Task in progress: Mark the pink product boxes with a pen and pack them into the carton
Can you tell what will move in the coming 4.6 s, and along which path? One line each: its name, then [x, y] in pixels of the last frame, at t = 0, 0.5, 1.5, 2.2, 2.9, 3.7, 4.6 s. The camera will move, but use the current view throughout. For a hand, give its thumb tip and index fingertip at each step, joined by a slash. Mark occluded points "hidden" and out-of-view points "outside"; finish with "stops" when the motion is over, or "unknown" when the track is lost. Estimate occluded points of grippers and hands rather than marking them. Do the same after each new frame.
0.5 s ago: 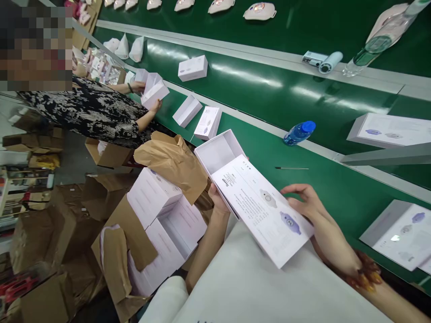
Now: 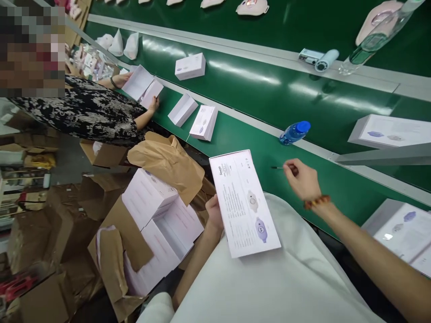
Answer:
clear ballpoint pen: [286, 168] [310, 177] [345, 243] [347, 242] [342, 210] hidden [267, 174]
pink product box: [244, 203] [243, 222] [245, 225] [246, 226] [251, 203] [224, 133] [216, 131]
pink product box: hidden hidden hidden hidden hidden [153, 239] [225, 201]
left hand: [220, 193]/[243, 181] [223, 236]/[235, 208] [233, 253]/[239, 220] [237, 243]/[239, 220] [233, 214]/[243, 200] [174, 237]/[157, 231] [226, 214]/[204, 200]
right hand: [281, 168]/[280, 173] [281, 171]/[296, 178] [276, 220]/[301, 242] [276, 215]/[302, 240] [301, 180]/[292, 201] [222, 132]/[229, 138] [236, 185]/[239, 180]

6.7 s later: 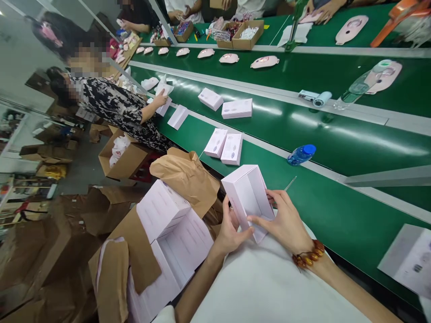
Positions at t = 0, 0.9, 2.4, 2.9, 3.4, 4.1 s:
clear ballpoint pen: [288, 186] [288, 186] [288, 186] [290, 185] [305, 185] [353, 247]
pink product box: [248, 201] [256, 202] [274, 220] hidden hidden [263, 233]
left hand: [255, 229]/[226, 190] [268, 237]/[235, 191] [224, 179]/[250, 167] unknown
right hand: [246, 213]/[261, 193] [256, 220]/[267, 194] [321, 215]/[302, 219] [288, 180]/[292, 185] [287, 187]/[294, 191] [298, 232]/[320, 252]

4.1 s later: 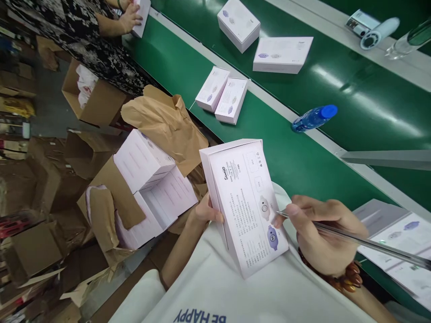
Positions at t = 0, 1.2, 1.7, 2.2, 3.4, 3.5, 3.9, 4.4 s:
clear ballpoint pen: [354, 240] [354, 239] [380, 217] [288, 155] [274, 148] [276, 141] stops
pink product box: [244, 206] [247, 205] [249, 202] [258, 141] [222, 86] stops
pink product box: hidden hidden hidden hidden [214, 186] [230, 185] [233, 185] [230, 181]
left hand: [223, 222]/[231, 203] [225, 221]/[236, 201] [225, 210]/[237, 194] [231, 161]/[225, 148] [208, 194]/[197, 186] [226, 195]/[210, 179] [241, 209]/[236, 185] [234, 207]/[232, 181]
right hand: [284, 207]/[303, 231] [283, 204]/[300, 232] [355, 184]/[313, 177] [266, 150]/[271, 150] [259, 155]/[261, 155] [243, 165]/[248, 162] [246, 165]/[247, 169] [239, 171]/[243, 169]

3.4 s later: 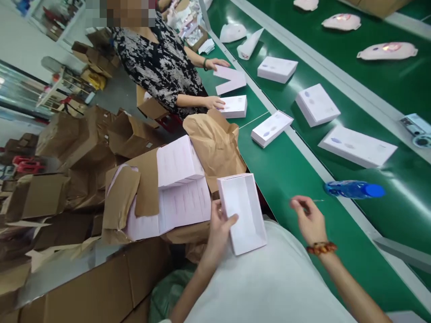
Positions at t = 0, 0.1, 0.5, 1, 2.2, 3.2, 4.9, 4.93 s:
pink product box: [242, 213] [258, 219] [265, 221] [263, 216] [263, 209] [277, 205] hidden hidden
left hand: [236, 218]/[224, 205] [257, 227]/[240, 204] [270, 249]/[263, 221] [263, 243]/[260, 215] [267, 250]/[245, 188] [263, 218]/[266, 199] unknown
right hand: [290, 201]/[290, 201] [276, 205]/[279, 203] [287, 208]/[284, 212] [279, 211]/[281, 210] [260, 227]/[278, 206] [273, 235]/[303, 203] [332, 233]/[306, 217] [329, 215]/[309, 209]

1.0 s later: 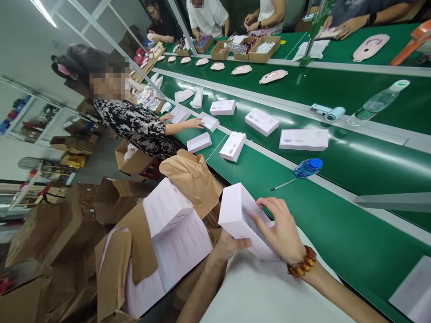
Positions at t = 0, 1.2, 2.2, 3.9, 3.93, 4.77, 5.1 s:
clear ballpoint pen: [284, 185] [284, 185] [284, 185] [284, 185] [284, 185] [317, 223] [337, 270]
pink product box: [245, 221] [246, 217] [255, 206] hidden hidden hidden [266, 263]
left hand: [251, 245]/[247, 222] [259, 252]/[228, 203] [242, 222]/[246, 205] unknown
right hand: [252, 210]/[255, 209] [249, 233]/[256, 207] [258, 235]/[270, 196] [293, 210]/[278, 206] [289, 196]/[280, 198] [290, 218]/[286, 216] [279, 249]/[296, 268]

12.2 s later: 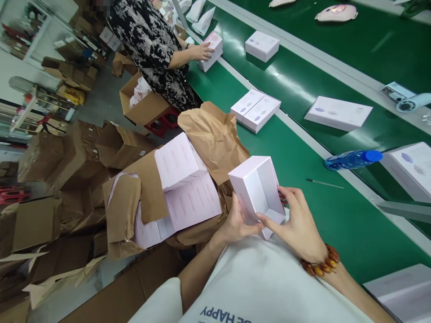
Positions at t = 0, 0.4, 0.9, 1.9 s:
pink product box: [257, 195] [259, 196] [259, 190] [266, 203]
left hand: [271, 235]/[247, 183] [270, 232]/[251, 186] [259, 223]/[253, 192] unknown
right hand: [257, 213]/[272, 188] [258, 211]/[274, 190] [265, 214]/[277, 189] [286, 216]/[274, 190]

